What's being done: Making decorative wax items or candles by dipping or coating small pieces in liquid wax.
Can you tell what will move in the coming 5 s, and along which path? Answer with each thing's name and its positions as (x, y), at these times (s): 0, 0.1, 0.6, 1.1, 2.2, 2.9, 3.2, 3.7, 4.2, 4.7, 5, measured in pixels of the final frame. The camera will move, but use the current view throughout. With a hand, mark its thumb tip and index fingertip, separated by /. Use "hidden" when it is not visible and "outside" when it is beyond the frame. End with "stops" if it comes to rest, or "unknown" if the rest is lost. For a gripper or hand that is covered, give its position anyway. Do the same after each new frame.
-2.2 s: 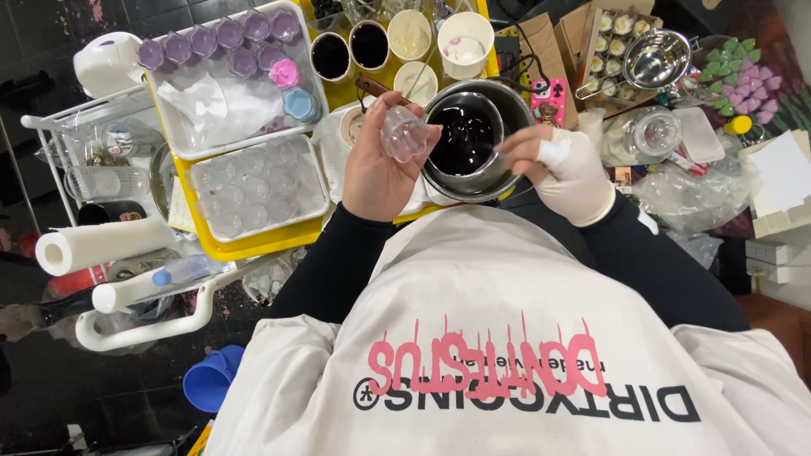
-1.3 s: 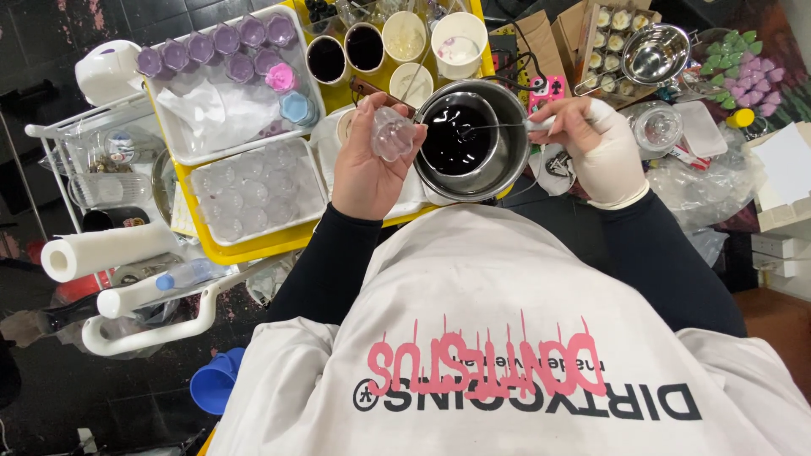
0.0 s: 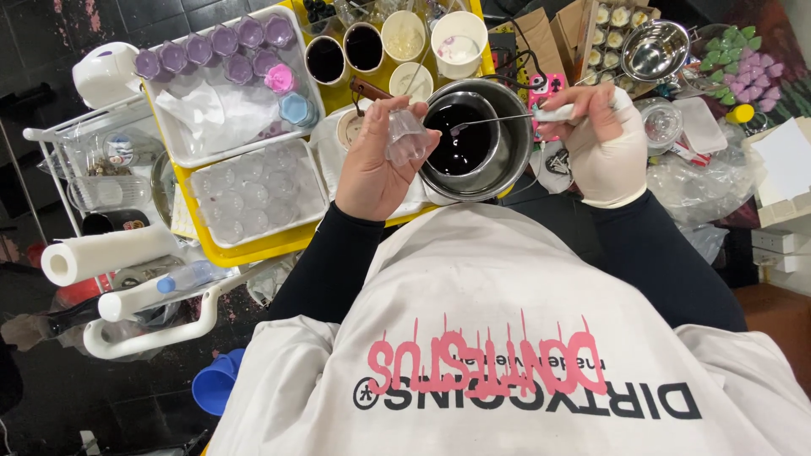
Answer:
clear plastic flower mold: (405, 137) (405, 137) (397, 133) (401, 135) (456, 130) (457, 124) (459, 124) (455, 124) (457, 122) (460, 126) (468, 127)
long metal spoon with white handle: (517, 117) (517, 121) (523, 120) (544, 114) (501, 181) (503, 186) (503, 185) (504, 181) (504, 176) (502, 191) (509, 186)
left hand: (372, 111)/(403, 103) (372, 110)/(401, 102) (364, 105)/(399, 100) (366, 106)/(402, 102) (430, 103)/(445, 98) (420, 96)/(443, 92) (419, 97)/(445, 87) (423, 101)/(446, 92) (427, 106)/(446, 96) (444, 124)/(454, 111) (461, 124)/(463, 110)
right hand: (605, 93)/(580, 114) (601, 93)/(581, 117) (608, 93)/(590, 130) (567, 86)/(578, 63) (512, 237)/(516, 216) (513, 267)/(525, 247) (510, 263)/(521, 242) (515, 269)/(528, 246) (518, 255)/(535, 231) (522, 272)/(537, 247) (522, 256)/(541, 236)

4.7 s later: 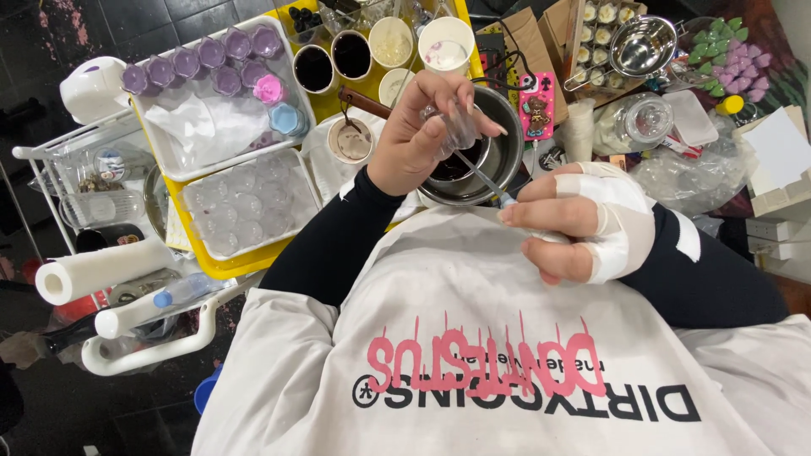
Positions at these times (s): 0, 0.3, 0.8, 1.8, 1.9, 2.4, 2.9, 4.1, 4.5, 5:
clear plastic flower mold: (454, 127) (461, 127) (428, 102) (414, 121) (415, 119) (445, 129) (446, 127) (445, 133) (444, 132) (454, 135)
long metal spoon with white handle: (497, 190) (504, 184) (511, 147) (565, 121) (565, 123) (498, 176) (505, 170) (512, 191) (517, 193) (507, 204)
left hand: (438, 124)/(447, 111) (454, 124)/(457, 110) (396, 75)/(409, 65) (372, 91)/(403, 90) (370, 87)/(408, 89) (396, 97)/(444, 100) (400, 97)/(443, 103) (398, 102)/(445, 108) (393, 109)/(440, 105) (411, 95)/(451, 104)
right hand: (519, 271)/(534, 245) (520, 255)/(537, 234) (533, 181)/(539, 181) (669, 95)/(632, 111) (687, 91)/(640, 117) (518, 251)/(526, 216) (530, 238)/(530, 208) (574, 254)/(562, 220) (572, 252)/(565, 223) (548, 274)/(560, 250)

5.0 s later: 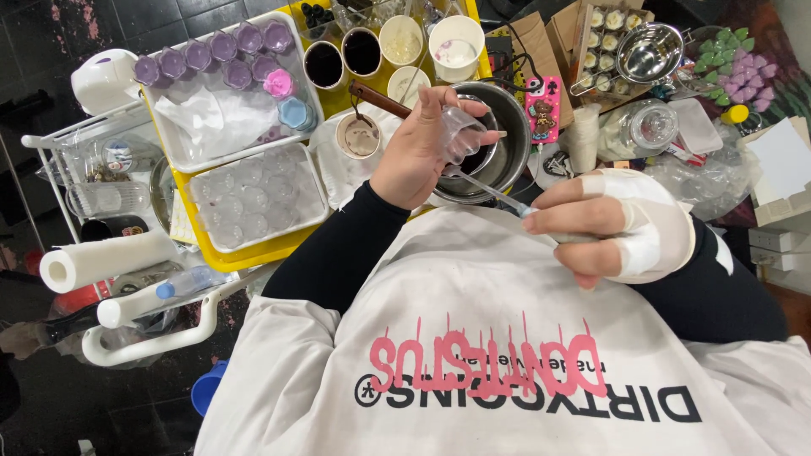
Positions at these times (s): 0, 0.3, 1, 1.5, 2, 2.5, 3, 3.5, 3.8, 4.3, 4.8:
clear plastic flower mold: (460, 134) (461, 134) (450, 135) (456, 143) (455, 141) (461, 137) (459, 143) (452, 145) (420, 149) (379, 206) (323, 207)
long metal spoon with white handle: (513, 204) (512, 202) (533, 197) (524, 191) (541, 191) (509, 196) (519, 198) (526, 195) (590, 176) (542, 142) (528, 143)
left hand: (418, 94)/(458, 104) (421, 92)/(458, 107) (402, 95)/(455, 105) (414, 98)/(466, 114) (414, 95)/(465, 111) (422, 97)/(470, 109) (422, 103)/(467, 115) (409, 108)/(460, 119) (368, 127)/(416, 123) (335, 209)/(375, 182) (342, 219)/(324, 189)
right hand: (553, 275)/(566, 251) (549, 266)/(554, 248) (620, 263)/(588, 232) (599, 255)/(570, 224) (628, 243)/(593, 220) (536, 273)/(547, 243) (552, 273)/(558, 239) (566, 264)/(567, 233) (721, 226)/(667, 196) (638, 150)/(608, 142) (614, 140)/(598, 141)

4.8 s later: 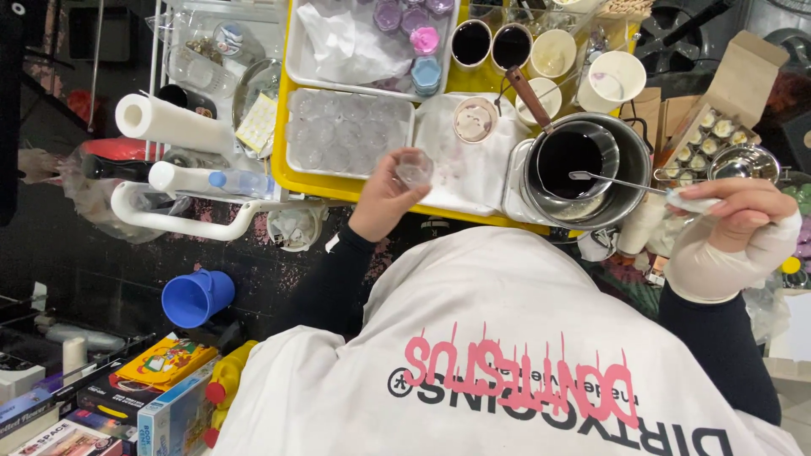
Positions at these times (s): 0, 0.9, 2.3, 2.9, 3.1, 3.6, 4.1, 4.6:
clear plastic flower mold: (412, 170) (349, 174) hidden hidden hidden hidden hidden hidden
long metal spoon with white handle: (649, 190) (643, 177) (645, 152) (632, 168) (619, 180) (689, 164) (707, 174) (735, 192)
purple wax-coated flower mold: (388, 15) (388, 15) (384, 13) (507, 64) (555, 94) (577, 113) (575, 116) (597, 135)
left hand: (426, 188)/(420, 154) (399, 181)/(380, 145) (399, 36)/(371, 7) (512, 101)/(486, 54) (552, 132)/(535, 80) (560, 145)/(550, 95) (530, 108)/(555, 106) (562, 98)/(606, 111)
right hand: (751, 219)/(719, 215) (727, 193)/(703, 197) (718, 171)/(694, 173) (637, 171)/(642, 164) (628, 192)/(627, 189) (760, 170)/(730, 175) (803, 177)/(764, 183) outside/(801, 222)

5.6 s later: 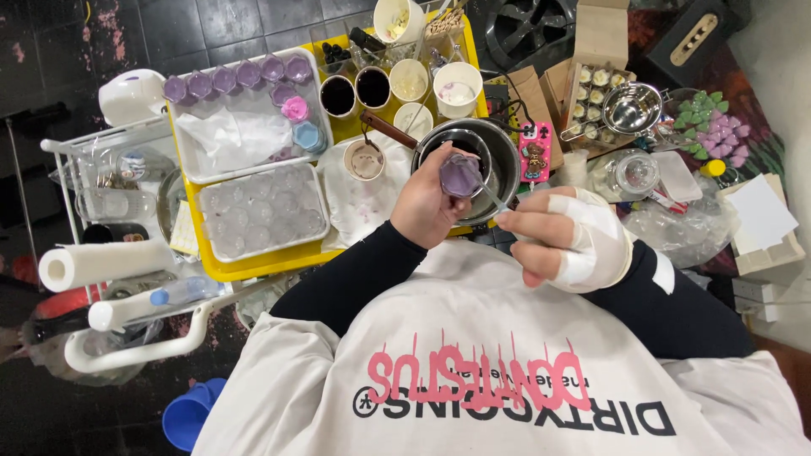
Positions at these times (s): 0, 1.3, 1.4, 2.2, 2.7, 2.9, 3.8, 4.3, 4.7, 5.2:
long metal spoon with white handle: (497, 201) (502, 185) (500, 187) (527, 163) (516, 167) (492, 184) (498, 182) (492, 195) (488, 194) (526, 157)
purple wax-coated flower mold: (460, 175) (463, 170) (463, 171) (458, 165) (429, 160) (417, 173) (415, 179) stops
left hand: (444, 145)/(467, 161) (431, 142)/(466, 149) (431, 143)/(464, 148) (439, 149)/(451, 148) (397, 148)/(421, 141) (381, 161)/(408, 154) (383, 167)/(406, 160) (384, 167)/(406, 160) (383, 166)/(405, 161) (384, 163)/(411, 158)
right hand: (514, 275)/(521, 247) (539, 191)/(528, 193) (527, 203)/(524, 202) (608, 162)/(579, 164) (561, 162)/(544, 170) (510, 208)/(497, 206) (513, 220)/(506, 221) (520, 231)/(497, 231) (527, 230)/(496, 228) (544, 159)/(542, 145)

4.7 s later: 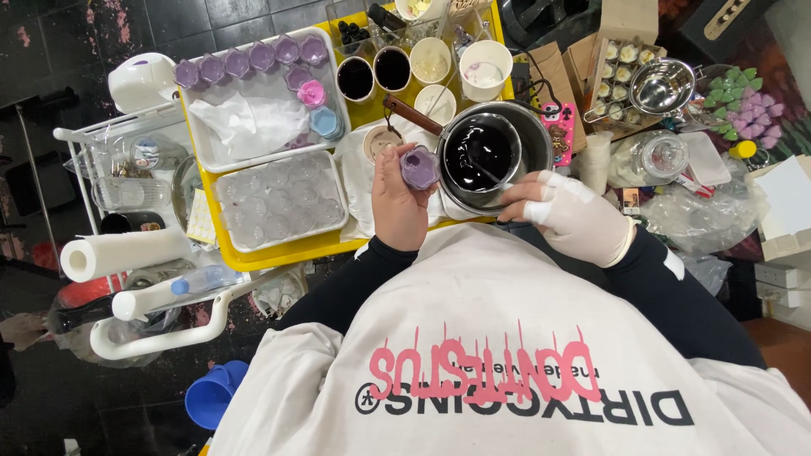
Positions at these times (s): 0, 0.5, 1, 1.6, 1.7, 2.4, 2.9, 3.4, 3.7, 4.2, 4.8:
long metal spoon with white handle: (497, 181) (537, 142) (554, 137) (552, 161) (539, 180) (492, 193) (507, 175) (500, 190) (500, 206) (513, 212) (514, 180)
purple wax-coated flower mold: (419, 168) (418, 168) (432, 161) (473, 154) (473, 155) (463, 167) (463, 165) (480, 170) (479, 173) (476, 165) (471, 162)
left hand: (386, 154)/(410, 148) (387, 150)/(416, 145) (411, 154)/(422, 144) (445, 138)/(465, 131) (446, 141)/(472, 128) (436, 141)/(464, 143) (430, 140)/(462, 118) (462, 140)/(491, 135) (463, 144)/(489, 150) (457, 138)/(483, 138) (444, 133)/(468, 141)
right hand: (538, 219)/(505, 217) (556, 143)/(554, 128) (626, 110)/(606, 118) (625, 188)/(603, 180) (573, 230)/(566, 210) (494, 251)/(504, 235) (531, 207)/(529, 198) (526, 247)/(519, 235) (514, 274)/(518, 255) (521, 282)/(532, 262) (521, 244)/(532, 219)

